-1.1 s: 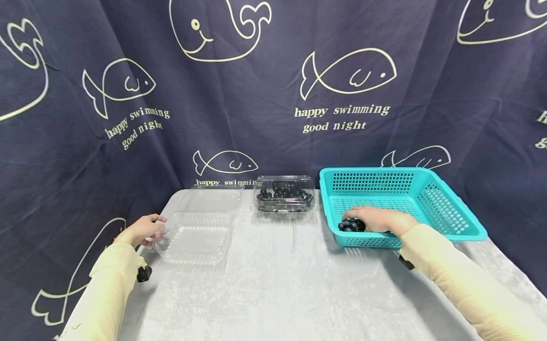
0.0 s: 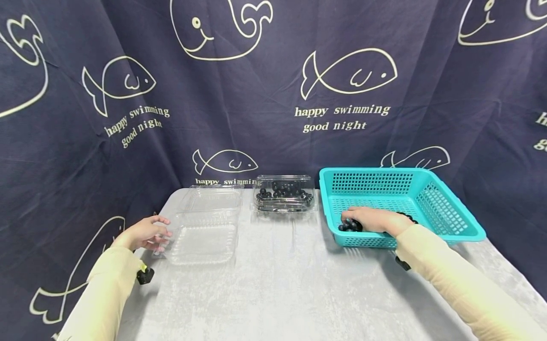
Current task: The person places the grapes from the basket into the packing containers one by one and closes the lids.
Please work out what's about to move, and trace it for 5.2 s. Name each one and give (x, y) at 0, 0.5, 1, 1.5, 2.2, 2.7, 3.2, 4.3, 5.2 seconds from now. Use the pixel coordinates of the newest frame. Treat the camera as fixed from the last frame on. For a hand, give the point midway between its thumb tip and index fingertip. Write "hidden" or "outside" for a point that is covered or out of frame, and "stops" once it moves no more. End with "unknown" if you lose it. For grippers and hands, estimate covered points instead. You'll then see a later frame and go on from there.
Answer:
clear plastic clamshell container: (203, 224) (203, 224) (204, 222) (204, 220) (208, 211) (215, 209) (227, 208) (261, 212) (281, 216)
bunch of dusty blue-black grapes: (361, 224) (362, 225) (363, 222) (364, 219) (367, 210) (367, 202) (367, 193) (361, 177) (347, 181)
left hand: (172, 231) (168, 231) (167, 229) (169, 225) (170, 218) (179, 216) (190, 212) (227, 215) (245, 224)
right hand: (359, 226) (359, 226) (361, 225) (365, 220) (369, 210) (367, 202) (367, 192) (365, 176) (351, 181)

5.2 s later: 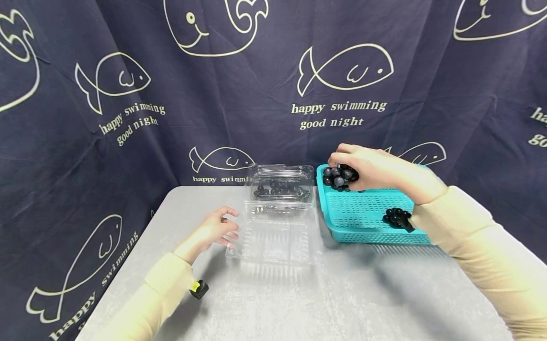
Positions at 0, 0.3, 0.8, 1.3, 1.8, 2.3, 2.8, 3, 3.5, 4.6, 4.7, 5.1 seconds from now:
bunch of dusty blue-black grapes: (344, 178) (337, 185) (324, 197) (312, 207) (301, 216) (292, 224) (282, 231) (279, 235) (272, 238) (270, 247) stops
left hand: (241, 222) (244, 226) (246, 233) (250, 236) (251, 239) stops
right hand: (348, 178) (341, 186) (328, 198) (316, 207) (305, 217) (293, 227) (284, 236) (280, 239) (273, 245) (270, 258) stops

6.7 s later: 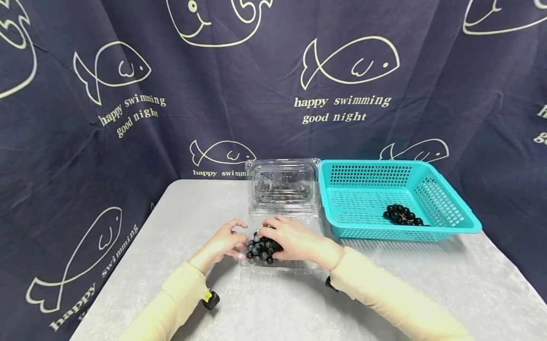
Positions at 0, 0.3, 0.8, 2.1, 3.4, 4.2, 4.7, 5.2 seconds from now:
right hand: (271, 249) (277, 241) (291, 228) (325, 206) (370, 195) (385, 200) (394, 204) (397, 206)

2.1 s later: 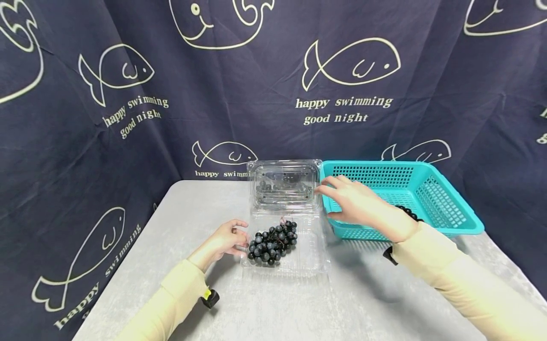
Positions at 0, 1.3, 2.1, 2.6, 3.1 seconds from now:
right hand: (326, 206) (371, 196) (387, 201) (395, 205) (399, 206)

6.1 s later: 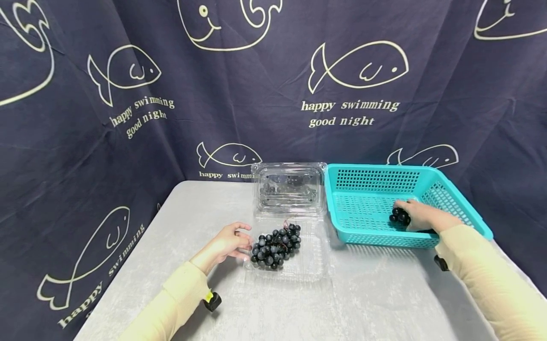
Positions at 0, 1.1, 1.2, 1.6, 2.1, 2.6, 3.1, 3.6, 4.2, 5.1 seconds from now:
bunch of glossy black grapes: (409, 219) (406, 209) (404, 208) (397, 206) (392, 201) (385, 199) (374, 199) (357, 203) (335, 210) (309, 228)
right hand: (406, 220) (398, 206) (396, 205) (389, 204) (384, 201) (379, 199) (369, 199) (355, 202) (334, 212) (310, 232)

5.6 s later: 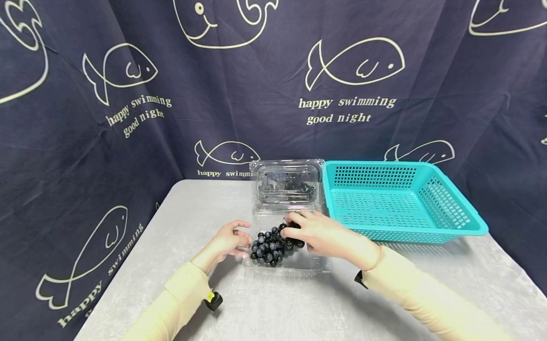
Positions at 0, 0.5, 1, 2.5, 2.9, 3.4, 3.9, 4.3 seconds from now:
bunch of glossy black grapes: (302, 237) (299, 245) (298, 251) stops
right hand: (302, 239) (299, 247) (296, 254) (294, 264) (296, 260) (299, 254) (308, 245) (318, 241)

